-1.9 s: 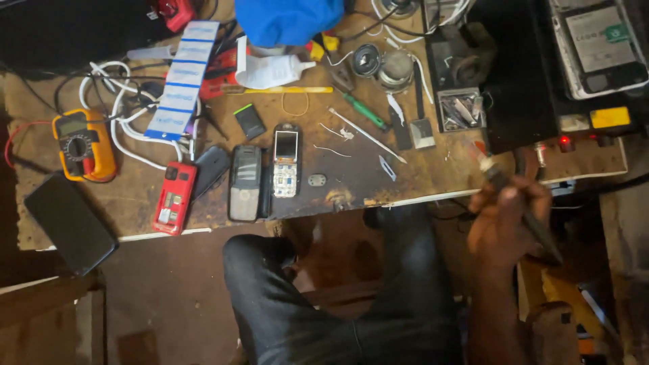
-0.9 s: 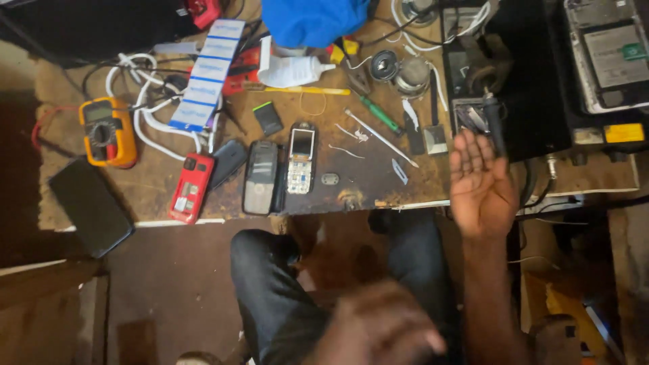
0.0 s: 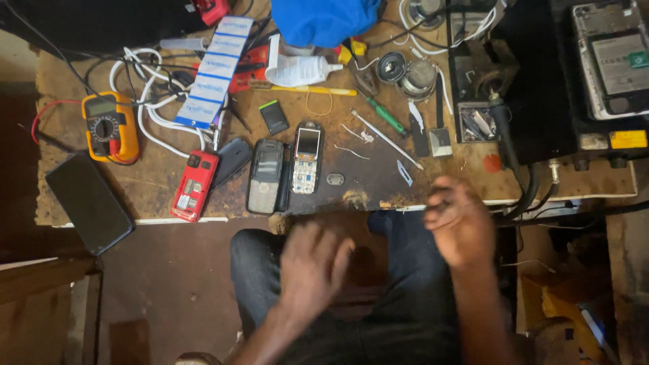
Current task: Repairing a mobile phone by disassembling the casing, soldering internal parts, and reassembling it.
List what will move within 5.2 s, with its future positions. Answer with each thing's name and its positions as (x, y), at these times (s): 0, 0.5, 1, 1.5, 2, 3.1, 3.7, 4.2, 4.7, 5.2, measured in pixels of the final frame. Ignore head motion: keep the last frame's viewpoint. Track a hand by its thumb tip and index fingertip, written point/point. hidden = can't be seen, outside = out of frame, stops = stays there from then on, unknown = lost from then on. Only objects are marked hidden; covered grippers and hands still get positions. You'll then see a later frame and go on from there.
opened feature phone body: (306, 158) (306, 158) (303, 156) (300, 155) (302, 156) (309, 220) (305, 219) (300, 234) stops
left hand: (348, 243)/(343, 233) (326, 210)/(314, 191) (325, 211)/(312, 189) (325, 214)/(313, 191) (325, 216)/(314, 193) (288, 213)/(324, 206) (321, 228)/(320, 202) (301, 220)/(319, 242) (300, 218)/(317, 238) (292, 215)/(317, 234)
right hand: (455, 185)/(439, 183) (335, 154)/(330, 144) (315, 140)/(311, 126) (312, 178)/(309, 181) (318, 125)/(312, 120) (327, 184)/(322, 180) (327, 220)/(324, 226) (320, 237)/(318, 241) (314, 229)/(314, 237) (310, 237)/(320, 241)

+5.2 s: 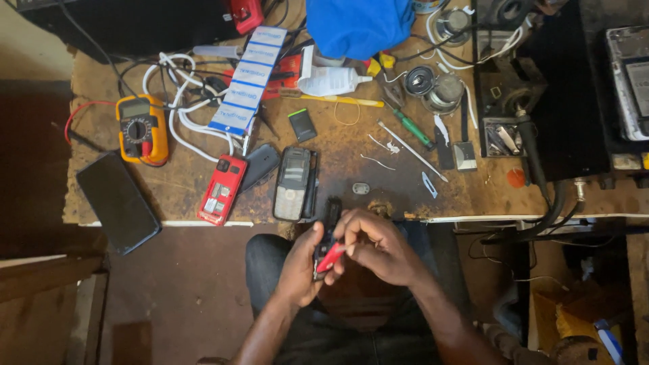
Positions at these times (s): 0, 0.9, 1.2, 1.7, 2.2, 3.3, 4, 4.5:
opened feature phone body: (328, 239) (336, 228) (321, 225) (325, 225) (336, 244) stops
red phone battery: (331, 258) (288, 174) stops
phone front casing with grey keypad: (293, 184) (293, 184) (281, 184) stops
black phone back cover: (311, 186) (310, 186) (295, 191) stops
left hand: (320, 224)/(343, 243) (345, 237)/(319, 201) (333, 231)/(303, 199) (341, 234)/(312, 202) (342, 241)/(341, 209) (338, 237)/(344, 209) (332, 236)/(338, 207) (337, 233)/(345, 219)
right hand: (343, 246)/(352, 251) (318, 158)/(314, 156) (316, 164)/(309, 166) (344, 218)/(339, 209) (351, 223)/(344, 213) (342, 226)/(341, 223) (345, 249)/(342, 239) (351, 233)/(351, 218)

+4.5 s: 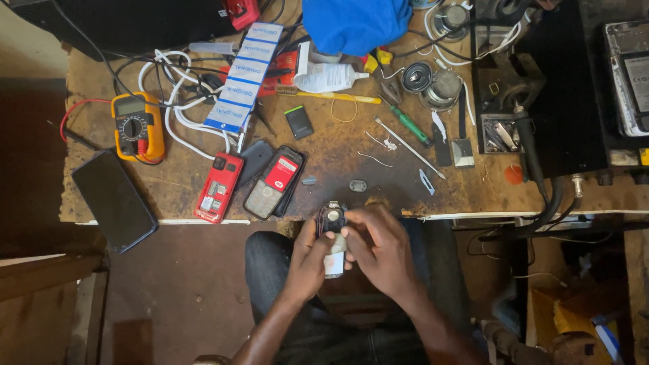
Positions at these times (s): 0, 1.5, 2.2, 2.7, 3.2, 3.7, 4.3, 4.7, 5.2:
opened feature phone body: (334, 239) (339, 243) (339, 243) (336, 240) (331, 236) (331, 235) (332, 201) stops
tiny round phone speaker: (333, 215) (339, 222) (344, 220) (353, 215) (346, 219) (348, 222) (349, 190) (343, 189) (332, 182)
left hand: (334, 232)/(342, 219) (338, 236)/(346, 227) (339, 235)/(345, 220) (336, 231)/(339, 215) (329, 227)/(329, 210) (322, 224)/(315, 212) (326, 224)/(311, 198) (326, 228)/(320, 203) (333, 193)/(330, 181)
right hand: (347, 232)/(347, 218) (342, 230)/(354, 234) (352, 224)/(349, 218) (364, 210)/(351, 201) (354, 225)/(349, 210) (362, 226)/(355, 213) (359, 191)/(350, 179) (355, 189)/(345, 180) (341, 191)/(331, 173)

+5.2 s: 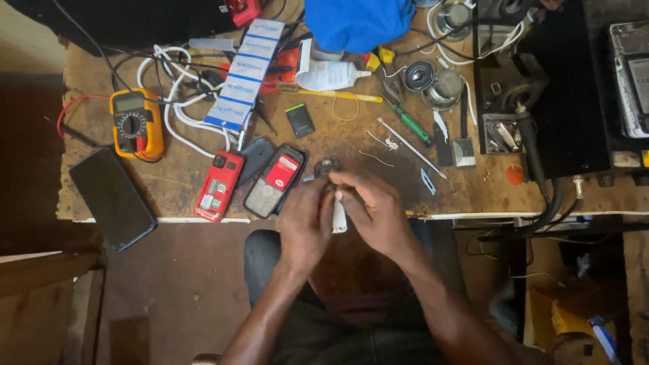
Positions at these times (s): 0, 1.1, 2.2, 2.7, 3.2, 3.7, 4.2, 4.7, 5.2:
tiny round phone speaker: (332, 182) (308, 183) (310, 183) (309, 183) (302, 186) stops
round silver speaker: (445, 88) (445, 88) (445, 88) (445, 88) (435, 78) stops
round black speaker: (419, 76) (419, 76) (419, 76) (419, 76) (410, 64) stops
left hand: (333, 194)/(330, 182) (298, 192)/(303, 182) stops
right hand: (341, 191)/(331, 174) (328, 175)/(315, 173) (348, 194)/(336, 187) (427, 132)/(426, 112) (442, 87)/(440, 59) (501, 158)/(498, 159) (497, 157)/(497, 140) (490, 156)/(496, 151) (498, 148)/(499, 136)

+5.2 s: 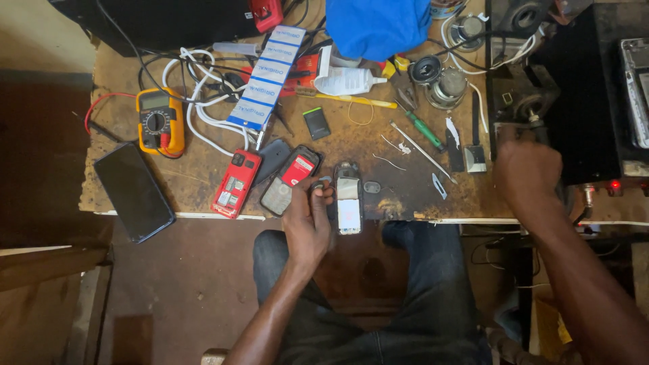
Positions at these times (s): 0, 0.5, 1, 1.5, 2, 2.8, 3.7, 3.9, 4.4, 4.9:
metal nail clipper: hidden (498, 151) (517, 128) (532, 127) (484, 148) (405, 183) (338, 180) stops
right hand: (511, 156)/(513, 144) (509, 144)/(498, 131) (512, 128)/(524, 111) (552, 128)/(543, 111) (515, 143)/(504, 141) (403, 196)/(395, 176) (346, 191)/(339, 164) (347, 189)/(338, 161) stops

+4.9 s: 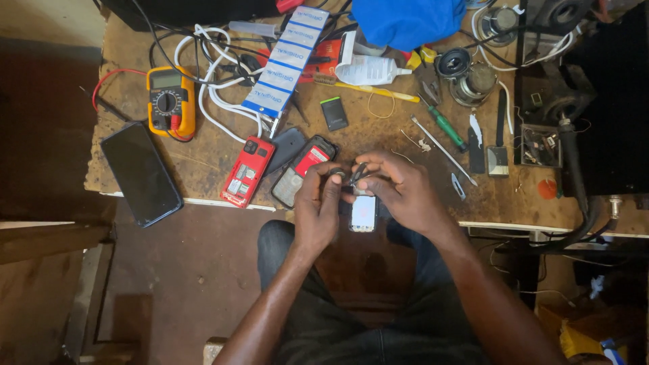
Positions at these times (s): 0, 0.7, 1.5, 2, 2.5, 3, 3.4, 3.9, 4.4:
tiny round phone speaker: (339, 174) (337, 172) (338, 172) (339, 172) (340, 172) (338, 172) (344, 173) (369, 146) hidden
metal nail clipper: (358, 174) (353, 170) (353, 169) (353, 170) (357, 176) (398, 165) (371, 179) (399, 151) (407, 123)
left hand: (333, 176)/(342, 166) (332, 175)/(340, 164) (331, 175)/(339, 164) (331, 175)/(338, 165) (334, 175)/(341, 165) (332, 175)/(340, 167) (334, 175)/(344, 166) (334, 178)/(341, 162) (343, 185)/(351, 176)
right hand: (362, 180)/(357, 155) (361, 176)/(353, 152) (362, 175)/(354, 152) (360, 174)/(354, 150) (356, 171)/(350, 167) (397, 166)/(393, 149) (355, 176)/(350, 162) (375, 149)/(376, 146) (392, 133)/(400, 103)

